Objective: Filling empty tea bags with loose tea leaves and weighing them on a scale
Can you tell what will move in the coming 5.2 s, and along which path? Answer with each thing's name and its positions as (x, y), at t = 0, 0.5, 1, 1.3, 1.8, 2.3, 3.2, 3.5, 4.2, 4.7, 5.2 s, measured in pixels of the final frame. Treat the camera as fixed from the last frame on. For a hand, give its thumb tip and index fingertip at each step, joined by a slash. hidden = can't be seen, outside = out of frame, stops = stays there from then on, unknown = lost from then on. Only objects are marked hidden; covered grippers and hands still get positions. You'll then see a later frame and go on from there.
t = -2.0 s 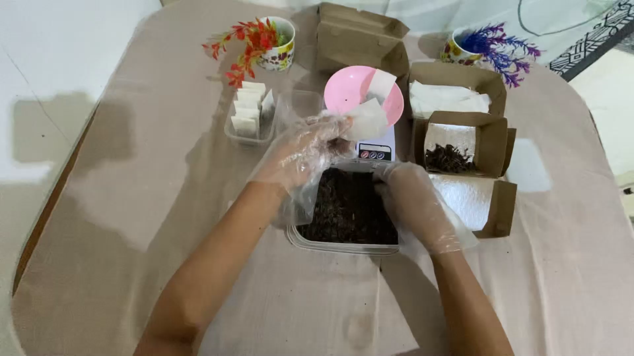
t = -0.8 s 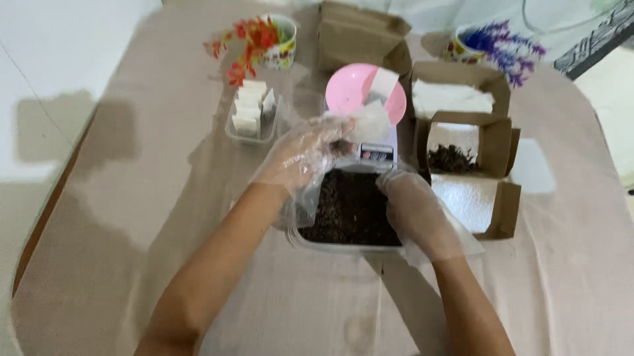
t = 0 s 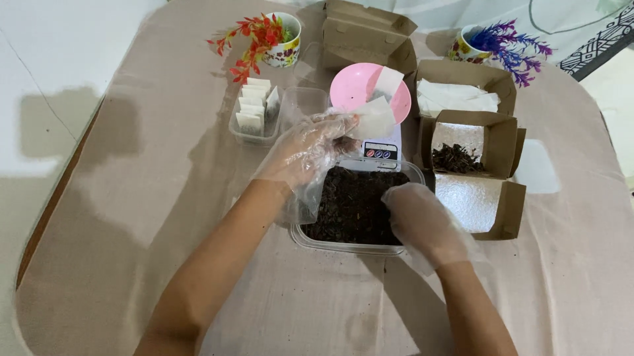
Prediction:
left hand: (345, 115)/(351, 118) (342, 126)/(349, 123) (347, 125)/(353, 121) (345, 124)/(353, 122) (346, 122)/(352, 121) (350, 124)/(356, 117) (349, 120)/(346, 122) (348, 120)/(350, 120) (363, 140)/(363, 131) (348, 121)/(355, 122) (345, 123)/(354, 119)
right hand: (397, 211)/(394, 209) (362, 215)/(349, 199) (362, 214)/(355, 205) (371, 219)/(367, 210) (361, 223)/(351, 216) (352, 227)/(348, 213) (389, 191)/(391, 187) (394, 197)/(394, 195) (363, 194)/(377, 191) (366, 206)/(365, 191) (390, 200)/(379, 189)

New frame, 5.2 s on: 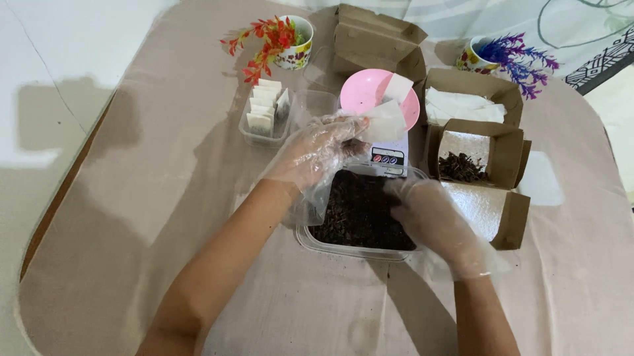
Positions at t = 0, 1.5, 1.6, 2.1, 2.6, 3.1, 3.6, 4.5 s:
white paper tea bag: (384, 122) (383, 123) (383, 122) (383, 124) (384, 128) (384, 126) (383, 127) (384, 159)
left hand: (355, 127)/(364, 123) (358, 127)/(365, 123) (359, 125)/(366, 121) (349, 129)/(360, 125) (360, 133)/(366, 130) (355, 129)/(367, 125) (360, 128)/(362, 128) (368, 159)/(368, 161)
right hand: (396, 205)/(385, 194) (374, 203)/(377, 193) (379, 208)/(385, 197) (392, 230)/(385, 196) (365, 210)/(377, 204) (379, 206)/(384, 197) (383, 207)/(379, 205) (424, 185)/(421, 166)

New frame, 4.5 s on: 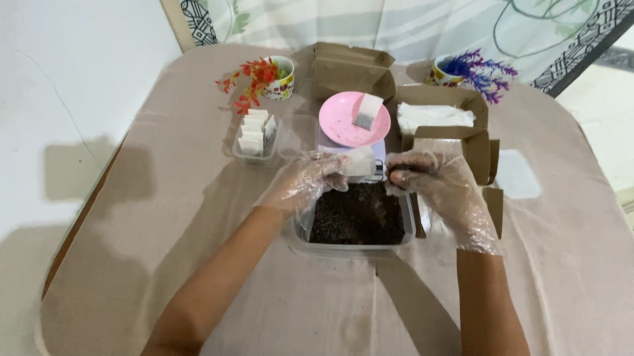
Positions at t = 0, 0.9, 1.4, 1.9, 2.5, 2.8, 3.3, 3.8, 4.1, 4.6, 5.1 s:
white paper tea bag: (358, 162) (359, 181) (359, 183) (360, 184) (363, 179) (358, 166) (353, 164) (363, 178) stops
left hand: (343, 164)/(344, 165) (356, 176)/(355, 183) (353, 176)/(344, 188) (357, 175)/(352, 186) (357, 180)/(363, 186) (347, 167)/(352, 172) (339, 165)/(346, 164) (348, 171)/(353, 176) (356, 174)/(360, 179) (358, 173)/(361, 182) (349, 177)/(359, 182)
right hand: (390, 179)/(386, 163) (400, 189)/(379, 182) (405, 193)/(378, 181) (387, 187)/(378, 178) (403, 188)/(389, 178) (379, 213)/(376, 203) (360, 214)/(363, 203) (391, 189)/(382, 177) (390, 188)/(384, 176) (397, 189)/(380, 178) (406, 177)/(392, 167)

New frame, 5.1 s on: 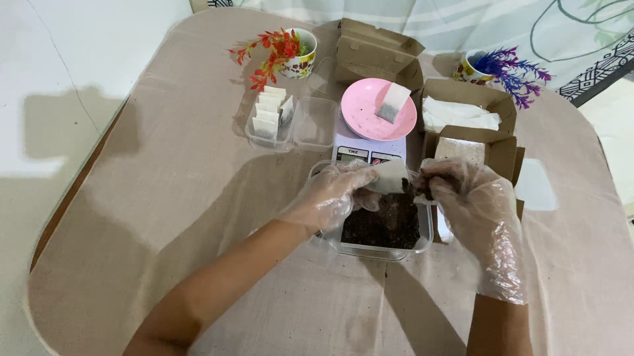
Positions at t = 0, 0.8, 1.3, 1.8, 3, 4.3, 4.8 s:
white paper tea bag: (388, 177) (384, 172) (391, 180) (391, 190) (386, 167) stops
left hand: (370, 172)/(379, 178) (368, 162)/(370, 170) (377, 175)/(381, 178) (387, 209)/(390, 200) (377, 169)/(370, 164) (380, 168)/(376, 159) (375, 170)/(376, 164)
right hand: (436, 180)/(422, 168) (390, 198)/(390, 173) (414, 192)/(410, 182) (413, 182)/(407, 173) (388, 183)/(388, 184) (387, 181)/(388, 187) (390, 174)/(384, 178)

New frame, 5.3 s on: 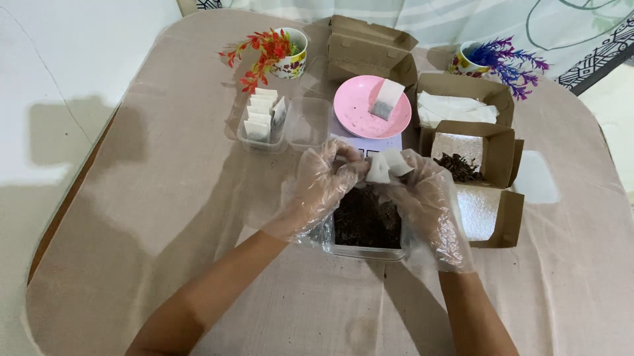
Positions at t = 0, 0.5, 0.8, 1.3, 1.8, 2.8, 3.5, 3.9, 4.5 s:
white paper tea bag: (386, 166) (374, 160) (382, 157) (380, 160) (385, 156) (374, 166) (375, 175) (384, 166) (399, 176)
left hand: (366, 164)/(357, 154) (368, 159)/(367, 151) (373, 170)/(363, 157) (374, 174)/(367, 157) (371, 168)/(375, 154) (376, 168)/(369, 169) (372, 173)/(361, 181) (367, 181)/(373, 172) (363, 168)/(361, 159)
right hand: (371, 174)/(379, 160) (382, 167)/(392, 159) (396, 153)/(401, 151) (400, 150)/(391, 152) (369, 165)/(387, 145) (372, 170)/(374, 179) (358, 198)/(377, 206) (377, 171)/(382, 158) (398, 174)/(392, 173)

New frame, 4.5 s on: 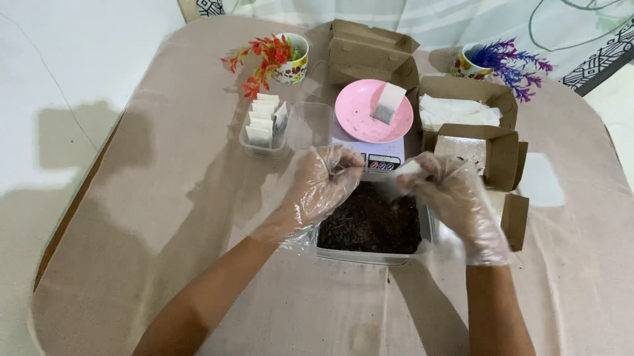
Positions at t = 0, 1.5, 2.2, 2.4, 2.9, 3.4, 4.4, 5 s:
white paper tea bag: (402, 180) (389, 107) (390, 107) (391, 105) (403, 99) (377, 159) (368, 151) (377, 148)
left hand: (366, 171)/(364, 163) (365, 184)/(368, 184) (364, 183)/(368, 180) (368, 183)/(371, 176) (369, 177)/(361, 137) (365, 157)/(362, 159) (367, 157)/(354, 139) (367, 157)/(350, 142)
right hand: (401, 178)/(395, 177) (396, 99)/(400, 93) (395, 106)/(403, 100) (399, 94)/(405, 94) (419, 94)/(422, 94) (378, 188)/(389, 177) (379, 163)/(371, 167) (359, 163)/(389, 134)

